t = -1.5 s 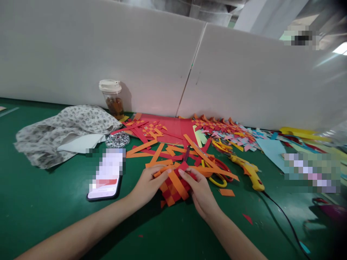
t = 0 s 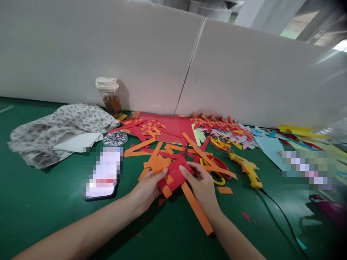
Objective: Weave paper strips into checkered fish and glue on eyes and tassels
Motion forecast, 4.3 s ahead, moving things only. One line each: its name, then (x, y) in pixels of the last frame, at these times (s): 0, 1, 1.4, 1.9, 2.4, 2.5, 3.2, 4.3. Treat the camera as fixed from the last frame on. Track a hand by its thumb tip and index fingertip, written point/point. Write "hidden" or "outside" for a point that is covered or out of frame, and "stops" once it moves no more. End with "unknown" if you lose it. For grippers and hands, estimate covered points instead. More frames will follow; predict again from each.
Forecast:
red and orange woven paper piece: (171, 177) (169, 173) (169, 173) (168, 174) (168, 169) stops
left hand: (169, 169)/(172, 166) (168, 168)/(169, 165) (166, 167)/(169, 166) (168, 173)/(168, 167) (164, 169)/(161, 166) (164, 169)/(160, 166) (164, 167)/(162, 165) (168, 169)/(167, 165)
right hand: (182, 166)/(183, 166) (186, 170)/(185, 172) (183, 184)/(177, 172) (183, 184)/(172, 172) (192, 165)/(190, 156) (186, 169)/(186, 157) (181, 176)/(178, 176) (179, 171)/(188, 156)

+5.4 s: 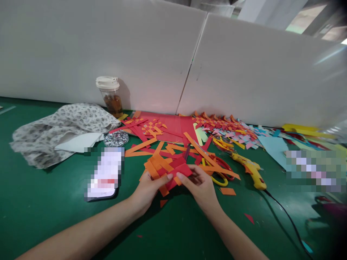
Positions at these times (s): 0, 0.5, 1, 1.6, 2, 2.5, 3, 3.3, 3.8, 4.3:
red and orange woven paper piece: (170, 173) (178, 180) (178, 188) (172, 190) (168, 186) (172, 192) (172, 194) (171, 196) (174, 193) (171, 195)
left hand: (174, 173)/(171, 164) (171, 171)/(168, 168) (176, 181)/(170, 172) (178, 184)/(173, 172) (172, 169)/(171, 169) (173, 170)/(172, 173) (173, 171)/(172, 174) (173, 172)/(171, 173) (176, 179)/(171, 175) (173, 173)/(170, 174)
right hand: (179, 175)/(181, 169) (187, 168)/(190, 172) (183, 170)/(188, 178) (175, 178)/(175, 174) (173, 179)/(174, 177) (176, 177)/(176, 175) (178, 178)/(176, 176) (175, 179)/(176, 174) (178, 174)/(178, 171) (175, 179)/(176, 175)

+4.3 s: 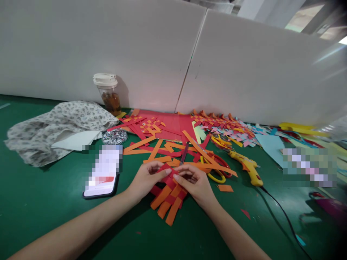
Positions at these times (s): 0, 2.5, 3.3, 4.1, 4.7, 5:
red and orange woven paper piece: (170, 191) (173, 184) (174, 175) (180, 166) (174, 165) (174, 166)
left hand: (172, 170)/(168, 172) (169, 164)/(165, 157) (174, 175)/(169, 166) (175, 177)/(169, 163) (166, 166)/(163, 163) (166, 166)/(162, 163)
right hand: (173, 176)/(174, 173) (173, 177)/(173, 175) (175, 172)/(175, 168) (188, 162)/(187, 156) (181, 168)/(189, 150) (182, 168)/(183, 163)

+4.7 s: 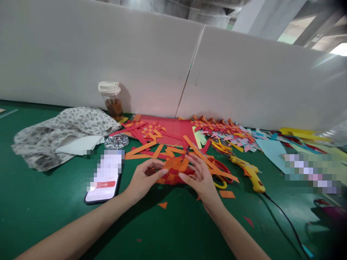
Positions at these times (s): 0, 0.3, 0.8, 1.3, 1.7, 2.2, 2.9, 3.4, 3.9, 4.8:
red and orange woven paper piece: (175, 170) (175, 172) (175, 174) (177, 175) (178, 179) (176, 188) (172, 185) (169, 184) (171, 182) (174, 181)
left hand: (167, 171)/(164, 168) (166, 171)/(163, 168) (168, 174)/(164, 169) (170, 176)/(166, 174) (171, 179)/(169, 178) (174, 186)/(169, 183) (173, 182)/(174, 179) (170, 176)/(167, 179) (165, 166)/(166, 170) (167, 169)/(164, 172)
right hand: (181, 173)/(190, 155) (182, 174)/(184, 168) (183, 173)/(184, 169) (178, 178)/(180, 164) (179, 176)/(181, 162) (181, 177)/(181, 178) (177, 181)/(177, 169) (172, 187)/(173, 173) (172, 187)/(174, 176) (176, 178)/(180, 180)

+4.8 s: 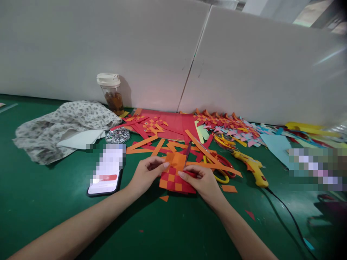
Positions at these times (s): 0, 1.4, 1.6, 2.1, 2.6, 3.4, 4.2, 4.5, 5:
red and orange woven paper piece: (176, 176) (177, 174) (173, 177) (173, 176) (173, 177) (173, 179) (172, 175) (170, 163) (175, 165)
left hand: (169, 164)/(166, 166) (172, 167)/(167, 156) (176, 172)/(175, 166) (171, 167)/(169, 154) (174, 171)/(170, 165) (173, 169)/(172, 167) (169, 163)/(167, 161) (162, 157)/(160, 154) (168, 162)/(165, 161)
right hand: (178, 172)/(182, 174) (180, 172)/(182, 172) (178, 175)/(179, 175) (177, 175)/(179, 175) (177, 175)/(179, 172) (182, 169)/(184, 162) (186, 165)/(190, 158) (187, 163)/(189, 178) (183, 167)/(187, 172)

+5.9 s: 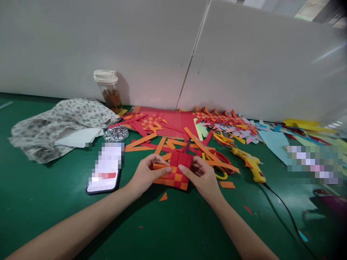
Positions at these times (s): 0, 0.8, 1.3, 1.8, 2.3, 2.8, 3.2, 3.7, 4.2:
red and orange woven paper piece: (175, 172) (177, 176) (177, 176) (174, 176) (173, 176) (173, 177) (172, 178) stops
left hand: (172, 168)/(164, 166) (174, 174)/(168, 171) (174, 173)/(166, 169) (174, 173)/(172, 167) (173, 168)/(171, 170) (175, 172)/(170, 171) (175, 174)/(167, 173) (175, 174)/(168, 168) (175, 173)/(173, 168)
right hand: (180, 166)/(182, 163) (179, 169)/(184, 158) (178, 170)/(184, 158) (177, 171)/(184, 154) (179, 169)/(185, 154) (179, 169)/(185, 155) (178, 169)/(184, 156) (181, 165)/(187, 156) (178, 167)/(184, 157)

